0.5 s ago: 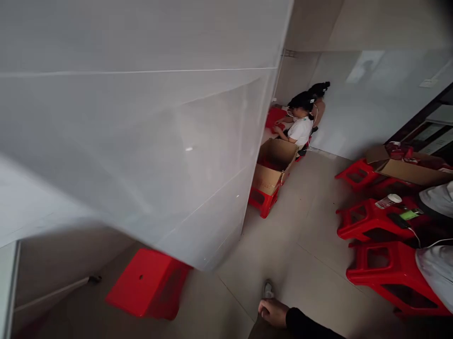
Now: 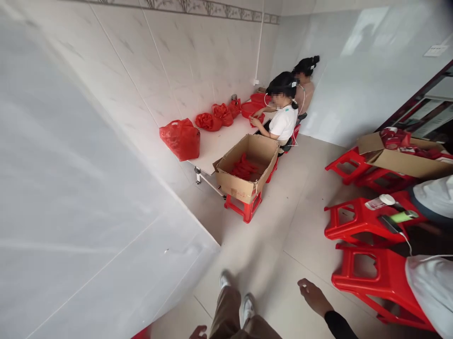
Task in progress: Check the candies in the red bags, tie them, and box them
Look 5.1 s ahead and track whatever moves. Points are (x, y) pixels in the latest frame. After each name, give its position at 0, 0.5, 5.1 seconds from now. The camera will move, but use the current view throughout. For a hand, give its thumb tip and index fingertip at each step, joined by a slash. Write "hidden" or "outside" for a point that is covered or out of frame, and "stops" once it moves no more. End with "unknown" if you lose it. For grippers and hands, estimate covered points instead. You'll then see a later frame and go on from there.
right hand: (294, 286)/(295, 287) (272, 204)/(273, 207) unknown

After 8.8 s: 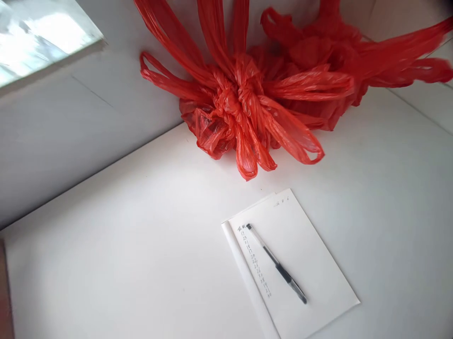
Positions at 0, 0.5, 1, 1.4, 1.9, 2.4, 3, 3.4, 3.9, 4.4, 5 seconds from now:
red plastic candy bag: (202, 118) hidden hidden hidden (210, 118) (188, 168) (224, 269) (240, 278) (233, 272) (240, 276) (255, 267)

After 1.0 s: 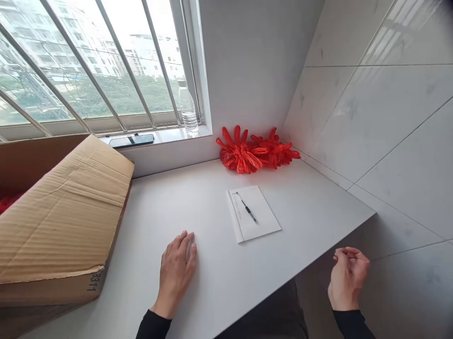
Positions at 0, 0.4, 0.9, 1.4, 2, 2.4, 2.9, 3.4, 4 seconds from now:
red plastic candy bag: hidden hidden (230, 165) (212, 182) (213, 262) (225, 271) (220, 264) (224, 270) (238, 260)
right hand: (336, 249)/(343, 251) (271, 186)/(270, 185) (224, 163)/(228, 160) (213, 175)/(213, 177) (216, 256)/(211, 252) (218, 246)/(215, 243) (233, 236)/(233, 237) (231, 237)/(231, 243) (235, 232)/(233, 235)

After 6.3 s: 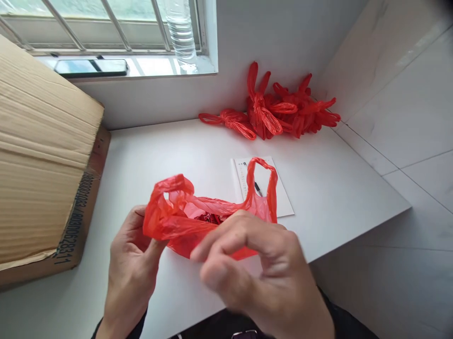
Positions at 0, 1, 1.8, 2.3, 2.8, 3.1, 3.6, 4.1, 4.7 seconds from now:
red plastic candy bag: (211, 224) (190, 255) (191, 257) (191, 265) (190, 265) (181, 269) (183, 271) (178, 274) (168, 277)
dark red wrapped candy: hidden hidden hidden (208, 241) (209, 236) (205, 240) (203, 245) (213, 237) (220, 246)
left hand: (183, 222)/(170, 211) (136, 253)/(139, 279) (139, 258)/(147, 264) (131, 249)/(148, 255) (135, 239)/(145, 246) (130, 240)/(142, 244) (127, 244)/(143, 239) (124, 247)/(144, 247) (120, 248)/(147, 241)
right hand: (205, 255)/(209, 269) (219, 239)/(213, 234) (217, 228)/(215, 235) (200, 249)/(200, 231) (205, 245)/(207, 234) (202, 247)/(204, 239) (201, 253)/(203, 234) (206, 245)/(204, 249) (229, 215)/(190, 249)

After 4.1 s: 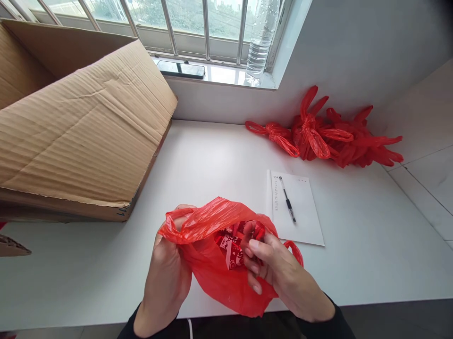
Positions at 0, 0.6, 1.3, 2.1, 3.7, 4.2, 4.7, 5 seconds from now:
red plastic candy bag: (226, 254) (222, 252) (239, 245) (224, 238) (237, 252) (239, 247) (233, 238) (228, 240)
dark red wrapped candy: (255, 234) (264, 244) hidden hidden hidden hidden hidden hidden
left hand: (191, 214)/(201, 219) (192, 213)/(206, 215) (224, 234)/(215, 244) (200, 215)/(208, 171) (207, 236)/(226, 194) (215, 237)/(233, 196) (196, 216)/(210, 172) (195, 215)/(212, 172)
right hand: (249, 239)/(242, 241) (277, 219)/(235, 236) (253, 221)/(251, 229) (250, 231)/(238, 223) (266, 295)/(242, 266) (280, 267)/(257, 239) (268, 246)/(259, 225) (263, 244)/(255, 229)

